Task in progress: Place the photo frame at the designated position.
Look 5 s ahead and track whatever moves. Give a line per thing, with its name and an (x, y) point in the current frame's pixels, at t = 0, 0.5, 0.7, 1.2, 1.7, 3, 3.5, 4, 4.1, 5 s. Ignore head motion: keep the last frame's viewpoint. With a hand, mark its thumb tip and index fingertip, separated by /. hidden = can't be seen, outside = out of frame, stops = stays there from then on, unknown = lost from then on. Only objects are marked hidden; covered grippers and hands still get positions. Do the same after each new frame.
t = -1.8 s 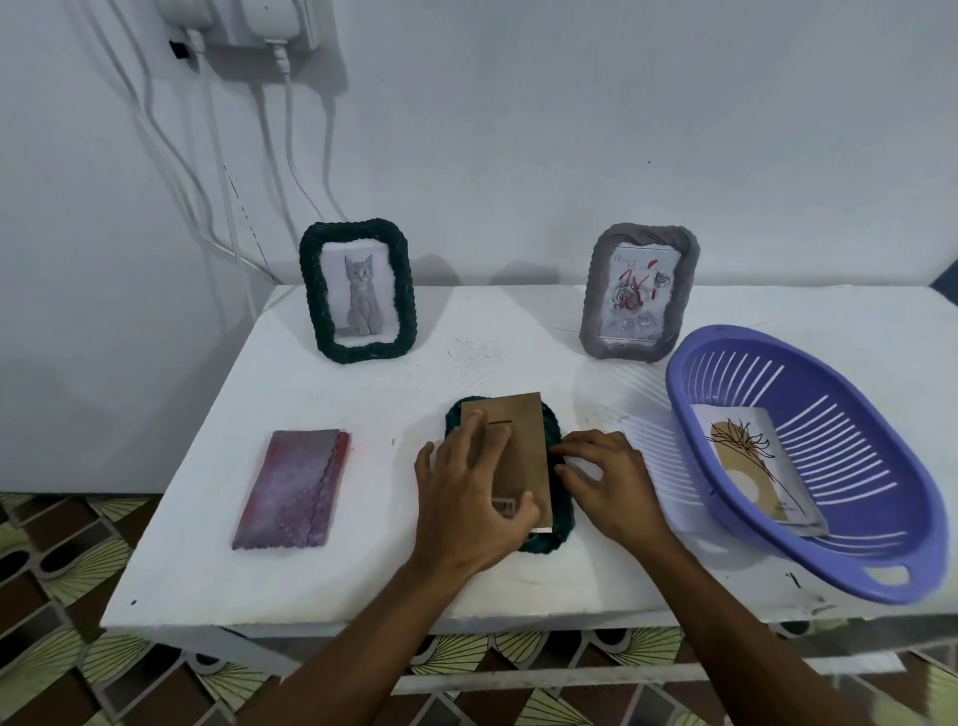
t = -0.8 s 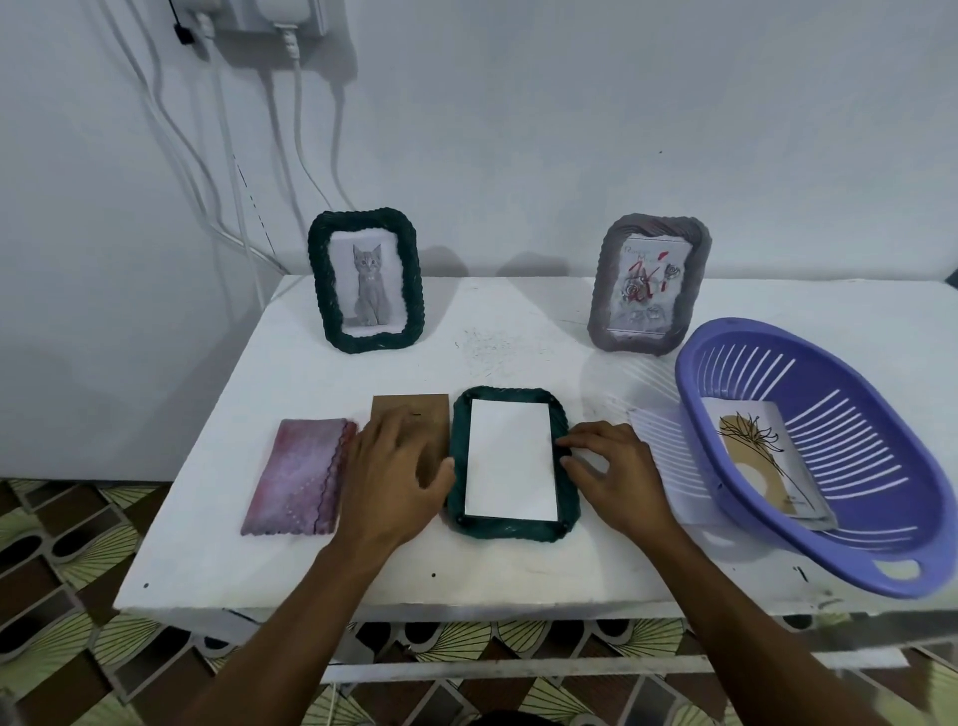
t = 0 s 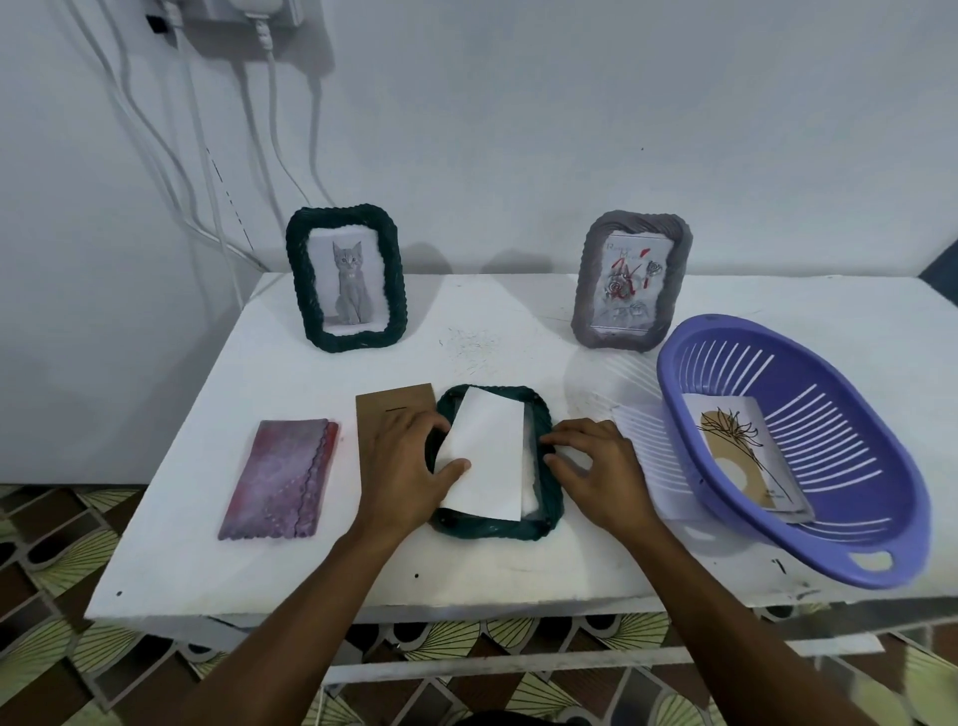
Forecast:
white-backed photo sheet: (484, 452) (478, 444) (478, 442) (494, 426) (548, 433) (661, 469) stops
flower art print: (741, 455) (741, 455) (741, 455) (741, 455) (741, 455) (741, 455) (741, 455) (746, 463) (746, 464) (741, 417)
left hand: (467, 461)/(448, 438) (443, 441)/(457, 412) (441, 439)/(452, 405) (460, 422)/(465, 386) (525, 428)/(529, 388) (643, 461)/(633, 422) (659, 429)/(639, 392) (703, 429)/(669, 381) (700, 429)/(668, 382) (667, 419)/(645, 367)
right hand: (547, 457)/(541, 439) (547, 457)/(543, 440) (547, 457)/(542, 438) (565, 422)/(556, 403) (653, 406)/(647, 378) (678, 386)/(666, 364) (695, 391)/(686, 369) (686, 437)/(696, 409) (686, 438)/(695, 406) (734, 387)/(727, 349)

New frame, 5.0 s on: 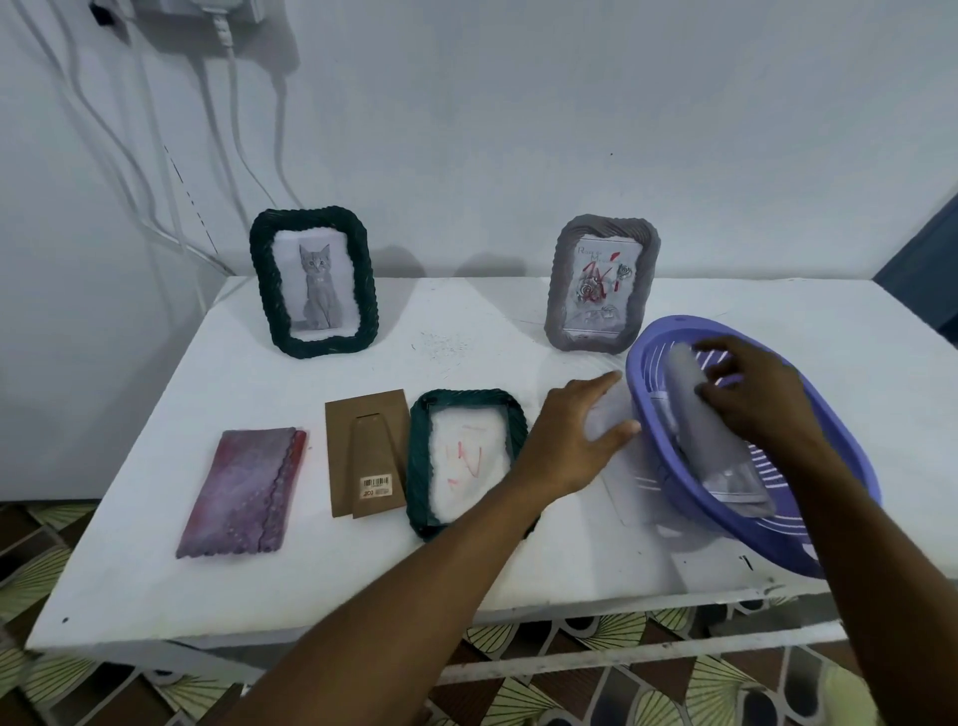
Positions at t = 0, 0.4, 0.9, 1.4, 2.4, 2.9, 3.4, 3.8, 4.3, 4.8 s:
brown cardboard frame backing: (368, 452) (368, 452) (368, 452) (368, 452) (368, 452) (368, 455) (370, 449) (437, 426) (475, 443) (481, 460)
flower art print: (704, 419) (579, 385) (466, 463) (459, 465) (460, 466) (473, 467) (473, 467) (473, 467) hidden hidden
left hand: (636, 420)/(615, 369) (517, 379)/(515, 344) (446, 449)/(447, 425) (438, 459)/(429, 422) (433, 449)/(416, 405) (393, 450)/(349, 411) (388, 451)/(339, 396) (462, 430)/(413, 368) (438, 426)/(445, 394) (448, 442)/(450, 409)
right hand: (701, 388)/(694, 350) (613, 362)/(607, 330) (505, 437)/(502, 421) (497, 456)/(502, 426) (499, 452)/(503, 421) (511, 448)/(508, 422) (534, 438)/(517, 415) (491, 397)/(489, 375) (513, 405)/(510, 388) (516, 424)/(513, 401)

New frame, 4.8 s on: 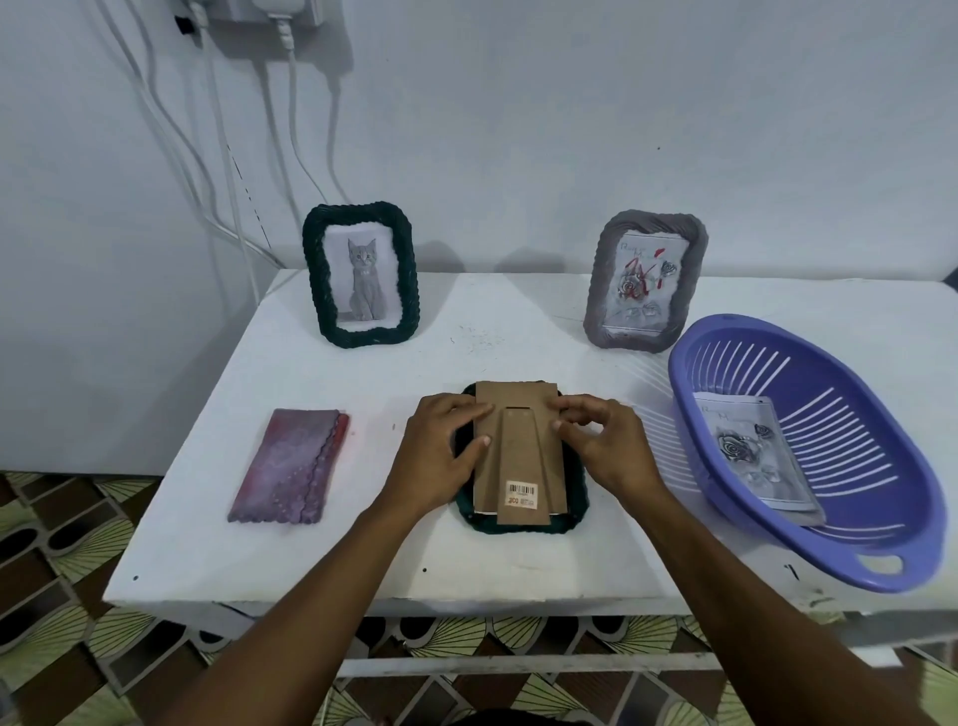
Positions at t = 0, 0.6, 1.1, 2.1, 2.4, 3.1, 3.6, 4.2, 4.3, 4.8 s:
dark green photo frame: (519, 457) (519, 457) (519, 457) (519, 457) (519, 457) (511, 454) (472, 444) (468, 441) (464, 434) (397, 407)
brown cardboard frame backing: (518, 452) (516, 457) (516, 458) (516, 458) (516, 458) (510, 454) (474, 442) (468, 441) (466, 434) hidden
left hand: (486, 433)/(488, 401) (486, 443)/(479, 413) (479, 406)/(477, 385) (482, 435)/(478, 401) (473, 519)/(476, 460) (479, 503)/(473, 459) (523, 464)/(519, 417) (549, 488)/(535, 429) (546, 470)/(532, 417) (377, 386)/(403, 346)
right hand: (554, 418)/(551, 396) (549, 437)/(547, 423) (551, 413)/(552, 391) (552, 426)/(549, 400) (562, 501)/(553, 460) (550, 505)/(544, 460) (560, 447)/(560, 419) (571, 455)/(568, 429) (571, 451)/(568, 426) (527, 429)/(522, 404)

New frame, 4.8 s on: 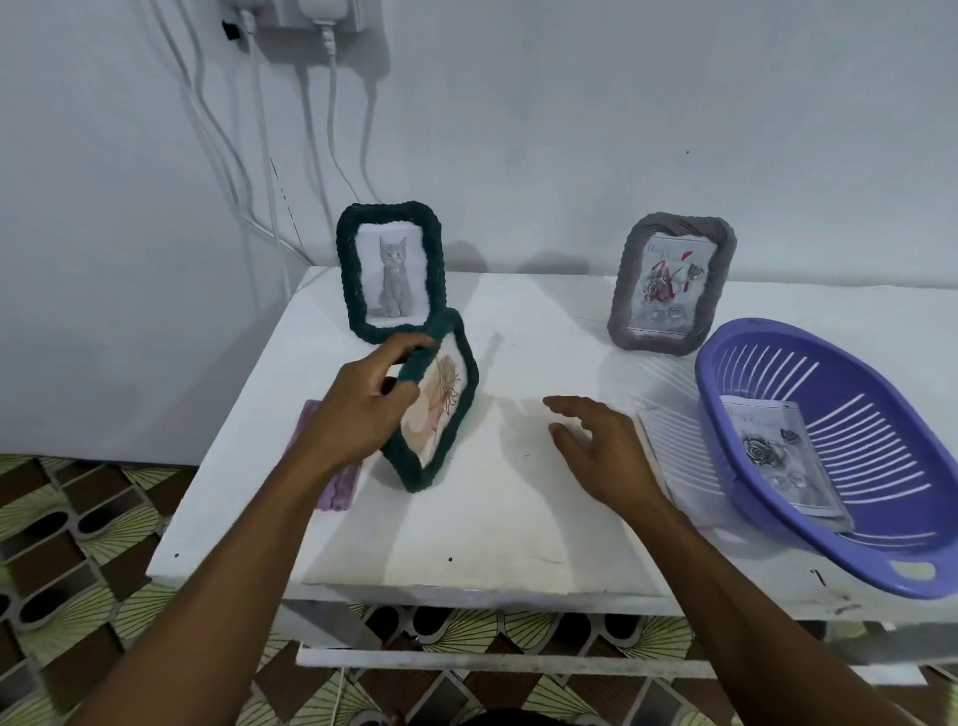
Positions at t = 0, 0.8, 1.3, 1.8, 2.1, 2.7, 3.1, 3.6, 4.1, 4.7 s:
dark green photo frame: (433, 398) (511, 450) stops
flower art print: (436, 398) (511, 447) (511, 448) (510, 449) (511, 451) (518, 453) (513, 434) (522, 462) (513, 430) (517, 451)
folded purple-pink cloth: (325, 457) (325, 457) (336, 451) (449, 414) (489, 418) (505, 410) (523, 475) (529, 420) (531, 475) (492, 449)
left hand: (409, 379)/(436, 341) (469, 459)/(468, 425) (358, 441)/(352, 414) (451, 400)/(465, 388) (497, 426)/(504, 408) (510, 416)/(520, 399) (515, 487)/(536, 478) (527, 432)/(540, 419) (522, 488)/(545, 475) (487, 462)/(502, 450)

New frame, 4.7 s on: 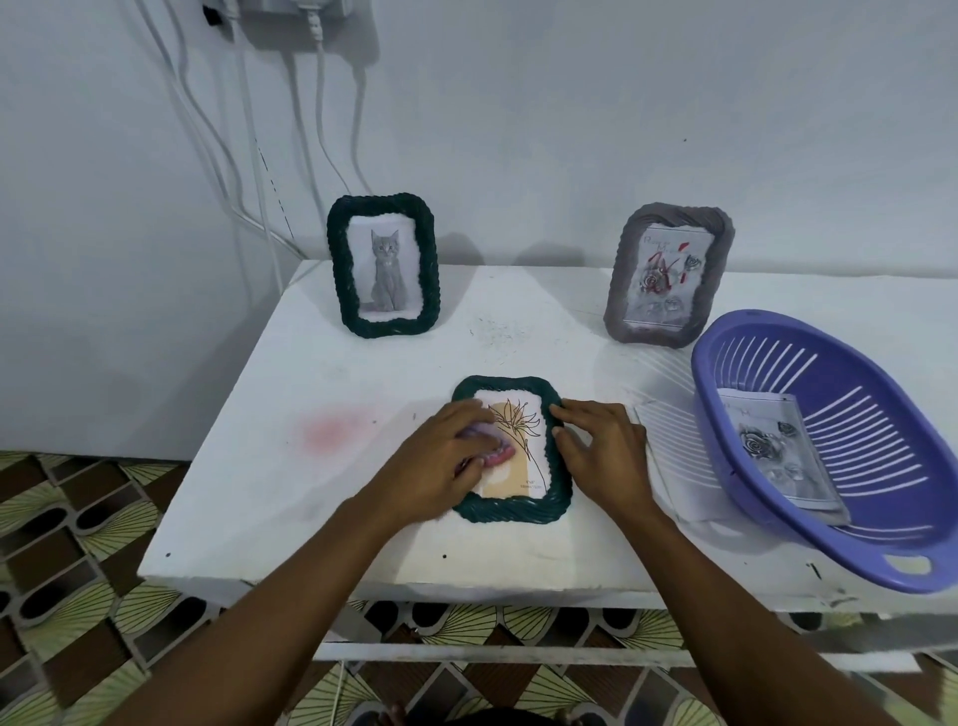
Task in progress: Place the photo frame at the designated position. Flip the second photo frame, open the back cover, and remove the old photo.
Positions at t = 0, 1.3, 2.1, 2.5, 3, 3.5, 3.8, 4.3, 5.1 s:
dark green photo frame: (509, 449) (507, 447) (527, 353) (528, 306) (532, 269) stops
flower art print: (512, 446) (505, 444) (527, 354) (528, 307) (532, 271) stops
folded purple-pink cloth: (486, 445) (316, 432) stops
gray photo frame: (669, 275) (669, 275) (669, 275) (669, 275) (669, 275) (669, 275) (669, 275) (667, 274) (546, 337)
left hand: (481, 457)/(497, 445) (475, 439)/(465, 401) (483, 365)/(505, 316) (489, 328)/(509, 267) (492, 294)/(515, 235) (490, 292)/(515, 237) (503, 259)/(509, 212) (648, 319)/(642, 278) (498, 360)/(513, 312)
right hand: (558, 427)/(555, 405) (547, 434)/(551, 404) (573, 343)/(575, 309) (573, 307)/(575, 274) (578, 273)/(575, 245) (574, 277)/(569, 247) (593, 254)/(594, 225) (718, 263)/(710, 240) (598, 295)/(598, 263)

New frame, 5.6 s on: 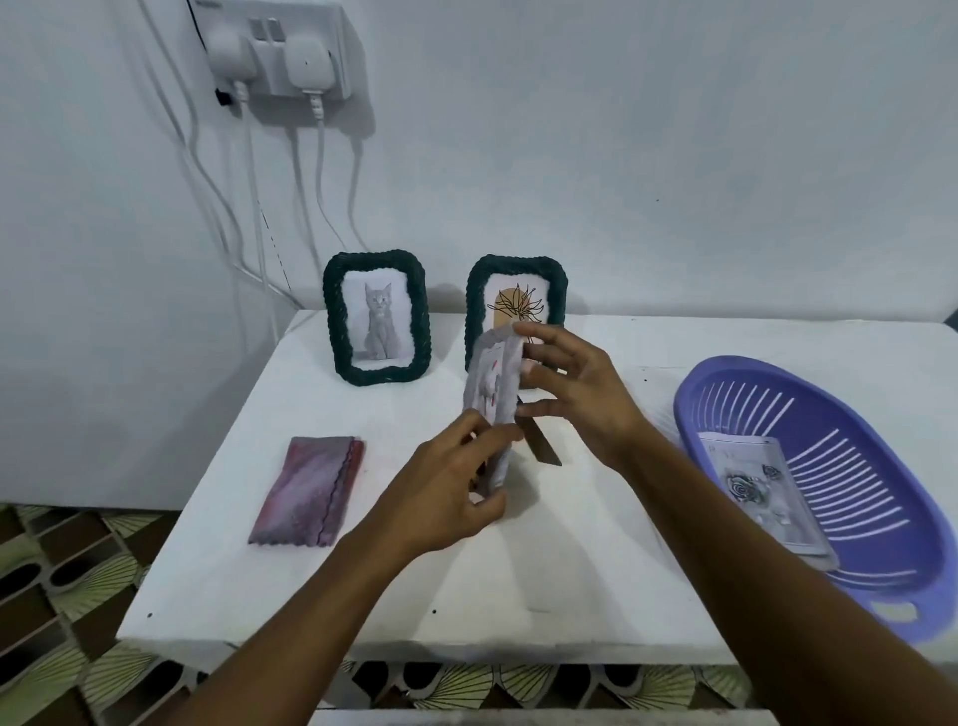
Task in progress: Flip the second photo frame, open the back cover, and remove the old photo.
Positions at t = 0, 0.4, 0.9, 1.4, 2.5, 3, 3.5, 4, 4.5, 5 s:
gray photo frame: (493, 410) (509, 432) (506, 497) (508, 504) (512, 510) (507, 511) (509, 510) stops
brown cardboard frame backing: (530, 430) (509, 435) (504, 500) (506, 507) (511, 511) (508, 513) (509, 511) (510, 513) (509, 509) (510, 503)
left hand: (510, 488)/(523, 431) (480, 491)/(470, 433) (469, 556)/(467, 484) (465, 466)/(459, 426) (470, 436)/(463, 401) (476, 590)/(474, 547) (475, 581)/(477, 563) (481, 542)/(482, 508) (538, 530)/(516, 474) (535, 525)/(513, 473)
right hand: (522, 365)/(515, 329) (532, 450)/(524, 426) (525, 516)/(532, 456) (547, 459)/(548, 432) (540, 442)/(542, 418) (562, 570)/(554, 552) (555, 593)/(552, 561) (569, 542)/(558, 527) (568, 493)/(561, 474) (567, 480)/(556, 458)

